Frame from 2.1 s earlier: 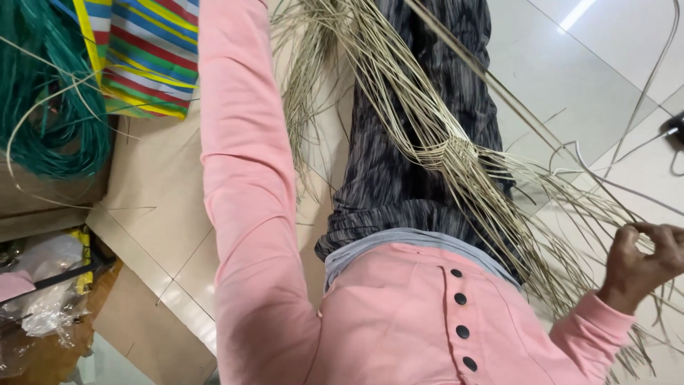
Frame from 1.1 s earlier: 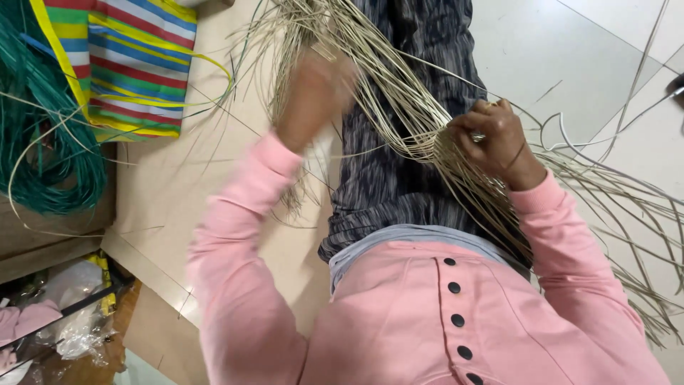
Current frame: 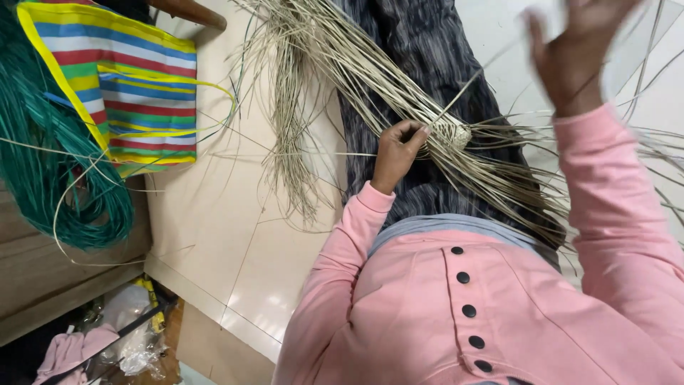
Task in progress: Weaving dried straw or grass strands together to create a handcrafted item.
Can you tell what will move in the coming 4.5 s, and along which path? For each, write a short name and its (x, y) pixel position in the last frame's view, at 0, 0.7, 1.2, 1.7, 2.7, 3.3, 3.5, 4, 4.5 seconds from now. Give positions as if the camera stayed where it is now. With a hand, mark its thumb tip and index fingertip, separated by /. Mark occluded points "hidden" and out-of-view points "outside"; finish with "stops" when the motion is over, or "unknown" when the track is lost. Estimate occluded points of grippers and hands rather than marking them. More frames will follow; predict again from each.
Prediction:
partly woven straw bundle: (445, 135) (443, 137) (442, 134) (439, 137) (450, 150) (440, 146) (433, 140) (440, 141) (444, 147)
single straw strand: (460, 94) (454, 132) (430, 172) (435, 187) hidden hidden hidden hidden hidden
left hand: (428, 132)/(430, 132) (427, 133)/(432, 137) (427, 129)/(433, 127) (437, 142)/(431, 138) (434, 150)/(424, 155) (450, 142)/(450, 138) (436, 136)/(436, 130) (446, 138)/(440, 129) (445, 144)/(437, 132)
right hand: (497, 37)/(515, 17) (437, 127)/(433, 126) (447, 142)/(442, 140) (433, 125)/(441, 120) (455, 165)/(485, 141) (451, 174)/(460, 161) (511, 164)/(513, 159) (636, 230)/(678, 195) (441, 176)/(465, 153)

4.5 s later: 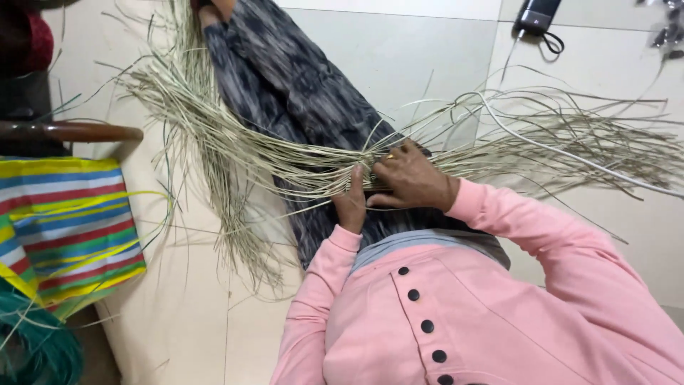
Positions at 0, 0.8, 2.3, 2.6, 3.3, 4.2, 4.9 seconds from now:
partly woven straw bundle: (366, 173) (359, 171) (360, 163) (360, 159) (356, 160) (367, 160) (353, 163)
left hand: (366, 170)/(356, 162) (127, 206)/(135, 202) (161, 171)/(140, 193) (324, 195)/(325, 184) (335, 176)/(328, 170) (365, 168)/(356, 157) (364, 162)/(356, 150)
right hand: (370, 201)/(383, 173) (370, 185)/(376, 178) (375, 178)/(374, 168) (368, 186)/(374, 156) (367, 181)/(364, 156) (366, 153)/(361, 151) (360, 153)/(352, 143)

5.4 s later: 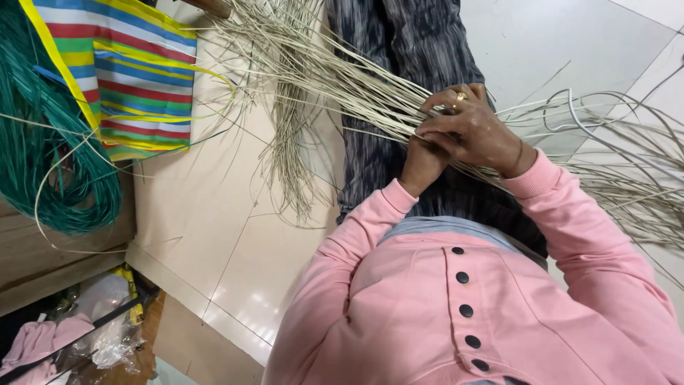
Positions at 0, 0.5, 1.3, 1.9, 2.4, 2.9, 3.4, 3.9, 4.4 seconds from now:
partly woven straw bundle: (440, 128) (458, 136) (454, 141) (452, 144) (446, 141) (441, 137) (440, 137) (444, 142) (445, 149)
left hand: (458, 133)/(456, 123) (463, 141)/(460, 134) (451, 128)/(450, 124) (335, 39)/(355, 49) unknown
right hand: (425, 137)/(419, 134) (461, 31)/(469, 53) (463, 136)/(461, 129) (462, 136)/(467, 142) (455, 134)/(463, 143) (454, 135)/(460, 141) (456, 138)/(456, 134) (455, 141)/(457, 137) (460, 144)/(457, 146)

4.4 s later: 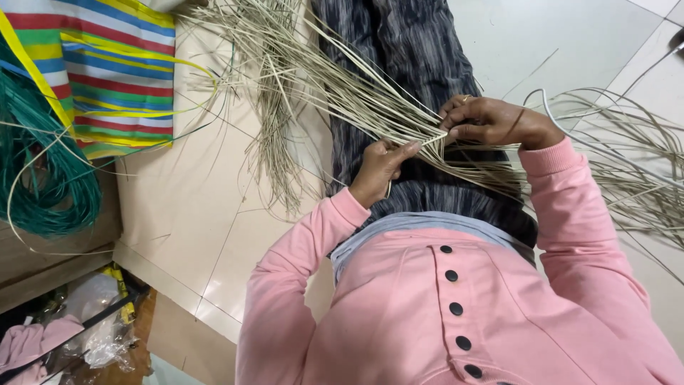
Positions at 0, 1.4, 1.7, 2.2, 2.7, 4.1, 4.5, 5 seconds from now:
partly woven straw bundle: (434, 141) (444, 146) stops
left hand: (417, 145)/(407, 149) (444, 137)/(429, 155) (445, 138)/(431, 155) (449, 144)/(442, 138) (450, 146)/(438, 136) (441, 145)/(430, 145) (440, 144)/(430, 141) (442, 145)/(436, 142)
right hand: (449, 136)/(447, 138) (449, 156)/(454, 147) (448, 158)/(449, 153) (452, 154)/(451, 152) (459, 154)/(449, 152) (454, 136)/(449, 132) (459, 136)/(454, 135) (457, 140)/(455, 136)

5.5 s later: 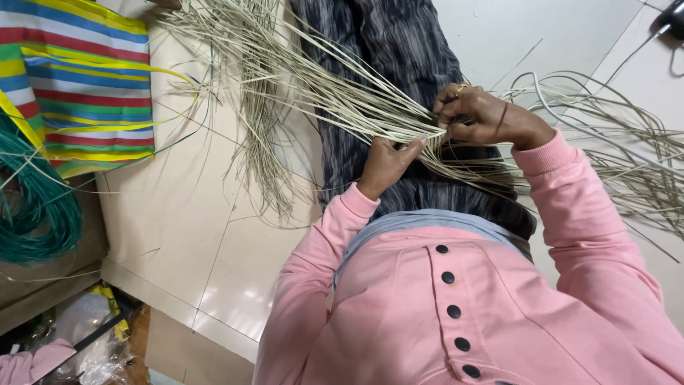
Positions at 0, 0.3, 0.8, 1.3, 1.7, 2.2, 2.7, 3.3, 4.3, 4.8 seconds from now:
partly woven straw bundle: (434, 139) (429, 134) (422, 135) (419, 133) (418, 133) (423, 129) (425, 129) (432, 131) (430, 132) (422, 129)
left hand: (425, 143)/(419, 135) (427, 138)/(422, 134) (416, 137)/(412, 146) (412, 139)/(414, 144) (414, 142)/(414, 145) (411, 138)/(415, 140) (410, 137)/(418, 140) (412, 132)/(418, 138) (413, 139)/(418, 142) (415, 141)/(418, 142)
right hand: (448, 132)/(441, 133) (436, 134)/(436, 132) (428, 136)/(435, 133) (424, 140)/(431, 133) (424, 140)/(428, 132) (423, 142)/(420, 136) (422, 149)/(426, 146) (433, 171)/(442, 172) (429, 154)/(428, 158) (420, 139)/(410, 139)

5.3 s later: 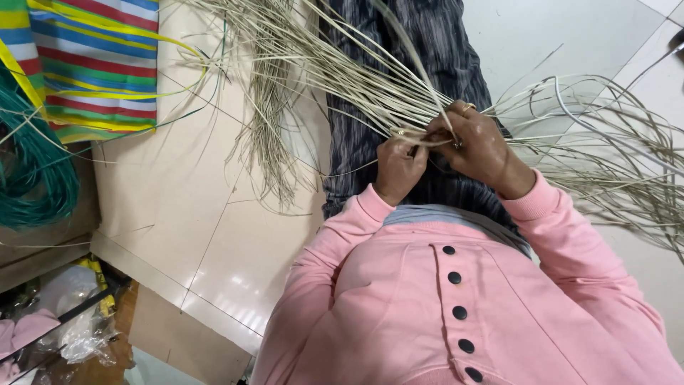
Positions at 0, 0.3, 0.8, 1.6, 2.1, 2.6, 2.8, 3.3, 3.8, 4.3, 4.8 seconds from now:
partly woven straw bundle: (438, 126) (443, 128) (450, 132) (455, 131) (453, 132) (449, 131) (452, 135) (446, 138) (454, 143) (451, 136) (454, 137)
left hand: (425, 135)/(429, 143) (431, 135)/(435, 136) (431, 131)/(431, 140) (442, 137)/(440, 146) (435, 136)/(437, 141) (437, 134)/(430, 152) (432, 136)/(435, 148) (431, 141)/(441, 144) (432, 139)/(439, 138) (431, 143)/(436, 135) (435, 146)/(432, 161)
right hand: (432, 142)/(430, 132) (440, 151)/(448, 146) (454, 158)/(463, 157) (450, 152)/(469, 158) (444, 159)/(445, 158) (448, 156)/(448, 143) (440, 153)/(435, 136) (447, 154)/(451, 145) (454, 161)/(461, 165) (449, 161)/(461, 162) (452, 149)/(450, 154)

